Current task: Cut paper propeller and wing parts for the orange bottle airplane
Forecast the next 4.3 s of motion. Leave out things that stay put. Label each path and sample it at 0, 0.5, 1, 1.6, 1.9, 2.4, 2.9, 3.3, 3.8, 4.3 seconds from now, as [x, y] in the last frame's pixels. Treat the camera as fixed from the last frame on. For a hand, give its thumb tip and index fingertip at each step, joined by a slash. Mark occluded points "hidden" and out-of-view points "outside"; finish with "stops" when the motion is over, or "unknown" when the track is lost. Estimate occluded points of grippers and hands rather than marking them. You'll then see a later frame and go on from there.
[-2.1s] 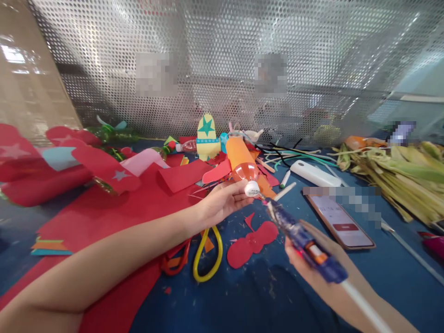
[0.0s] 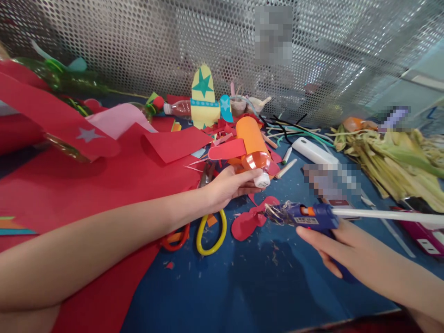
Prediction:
orange bottle airplane: [251, 142] [252, 143] [246, 139] [243, 136] [244, 134] [247, 137] [247, 137] [245, 136] [249, 139] [254, 141]
blue hot glue gun: [312, 216] [320, 225] [332, 212] [314, 223] stops
red paper propeller: [255, 217] [255, 217] [255, 217] [255, 217] [259, 216] [261, 217] [270, 213] [261, 195] [263, 199] [263, 185]
left hand: [263, 171]/[266, 172] [262, 170]/[264, 171] [258, 166]/[261, 165] [256, 164]/[259, 162] [256, 163]/[259, 162] [255, 164]/[260, 164] [256, 165]/[260, 163] [257, 162]/[260, 163] [258, 167]/[262, 166] [261, 168]/[265, 169]
right hand: [298, 231]/[326, 260] [301, 233]/[322, 260] [313, 219]/[315, 223] [284, 207]/[262, 197] [281, 218]/[266, 208] [272, 210]/[264, 218] [280, 207]/[277, 211] [267, 196]/[270, 193] [272, 198]/[277, 196] [271, 185]/[276, 187]

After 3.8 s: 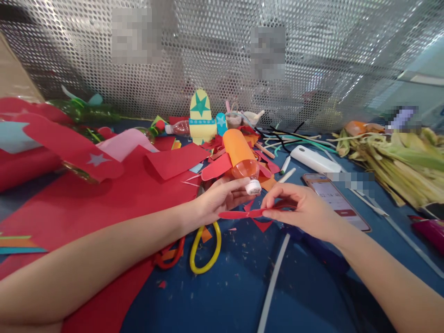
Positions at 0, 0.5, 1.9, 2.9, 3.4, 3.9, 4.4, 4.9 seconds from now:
orange bottle airplane: [239, 154] [243, 155] [250, 155] [256, 154] [271, 160] [283, 173] [299, 166] [299, 162]
red paper propeller: [251, 214] [252, 199] [258, 196] [260, 202] [261, 203] [265, 226] [253, 188] [248, 181]
left hand: [250, 180]/[255, 179] [252, 181]/[257, 181] [257, 181]/[258, 181] [263, 188]/[262, 185] [262, 188]/[262, 189] [273, 210]/[280, 201] [240, 136]/[271, 166] [253, 169]/[259, 159]
right hand: [262, 212]/[268, 210] [262, 198]/[268, 200] [264, 194]/[271, 197] [260, 198]/[274, 188] [296, 156]/[291, 165] [297, 153]/[280, 166] [323, 142]/[301, 152] [323, 145]/[300, 154]

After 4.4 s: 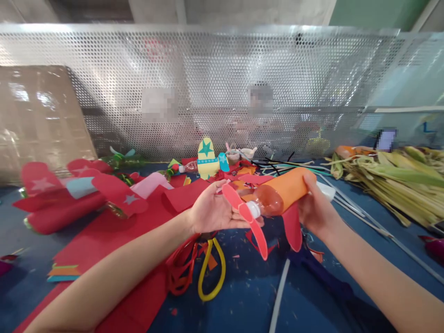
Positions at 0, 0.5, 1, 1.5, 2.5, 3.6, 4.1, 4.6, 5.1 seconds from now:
orange bottle airplane: [281, 193] [281, 190] [276, 183] [275, 184] [275, 186] [247, 180] [229, 172] [228, 172] [230, 162]
red paper propeller: [247, 214] [243, 208] [224, 191] [223, 186] [228, 190] [204, 180] [189, 179] [194, 182] [193, 173]
left hand: [231, 177]/[259, 195] [241, 199]/[249, 190] [226, 179]/[232, 181] [227, 179]/[231, 183] [227, 179]/[232, 182] [209, 177]/[208, 180] [198, 169]/[201, 172] [200, 175]/[202, 174] [197, 168]/[202, 169]
right hand: [299, 173]/[285, 181] [300, 175]/[286, 182] [304, 175]/[294, 176] [305, 174]/[295, 176] [302, 179]/[293, 180] [292, 185]/[280, 187] [280, 188]/[279, 190] [258, 290]/[271, 289] [303, 257]/[301, 243]

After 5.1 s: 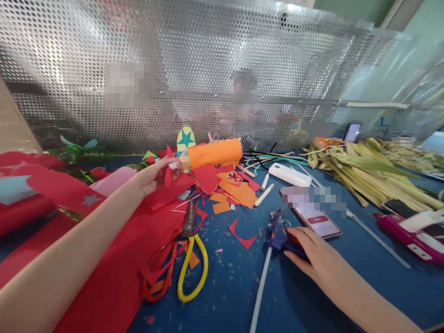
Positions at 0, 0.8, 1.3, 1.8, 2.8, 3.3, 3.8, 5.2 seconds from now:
orange bottle airplane: [211, 154] [210, 155] [202, 159] [208, 173] [203, 175] [203, 175] [203, 175] [207, 175]
blue hot glue gun: [282, 238] [270, 206] [257, 202] stops
red paper propeller: [169, 167] [170, 170] [166, 175] [167, 183] [162, 197] stops
orange paper strip: [239, 192] [239, 192] [239, 192] [239, 192] [239, 192] [234, 195] [234, 196] [217, 221]
left hand: [174, 161]/[180, 162] [177, 163]/[181, 164] [173, 164]/[174, 164] [178, 171]/[175, 170] [199, 225]/[203, 221] [212, 273]/[219, 257] [213, 275]/[218, 262] [174, 184]/[186, 163]
right hand: [282, 246]/[281, 232] [270, 229]/[257, 214] [229, 255]/[227, 260] [230, 262]/[228, 270] [257, 208]/[248, 204] [260, 205]/[245, 208] [248, 205]/[241, 201] [242, 227]/[232, 223]

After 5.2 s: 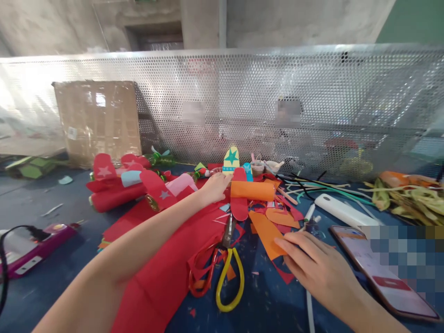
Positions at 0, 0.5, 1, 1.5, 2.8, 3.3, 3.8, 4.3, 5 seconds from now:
orange paper strip: [269, 235] [266, 237] [285, 235] [257, 266] [257, 268] [261, 269] [268, 266] [266, 265] [264, 256]
left hand: [221, 193]/[233, 177] [225, 199]/[233, 185] [237, 199]/[236, 198] [262, 226]/[275, 233] [258, 228]/[269, 237] [270, 252]/[273, 242] [272, 261]/[275, 245] [262, 235]/[271, 234] [263, 237]/[267, 239]
right hand: [290, 251]/[276, 243] [294, 256]/[276, 248] [318, 249]/[309, 237] [271, 308]/[254, 321] [279, 247]/[281, 250] [277, 250]/[279, 254] [278, 246]/[275, 248] [277, 254]/[275, 257] [281, 253]/[266, 238]

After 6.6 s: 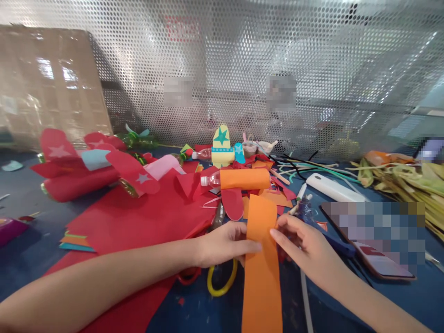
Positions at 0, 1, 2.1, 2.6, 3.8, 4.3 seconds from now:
blue hot glue gun: [309, 217] [309, 217] [316, 226] [307, 228] stops
orange paper strip: [262, 264] [262, 260] [268, 254] [267, 261] stops
left hand: [271, 248]/[272, 251] [267, 234]/[270, 247] [267, 228]/[270, 237] [269, 235]/[270, 239] [269, 237]/[272, 232] [268, 236]/[273, 232]
right hand: [271, 229]/[276, 239] [272, 229]/[281, 246] [322, 238]/[315, 220] [318, 238]/[306, 221] [322, 239]/[308, 223] [323, 239]/[308, 224]

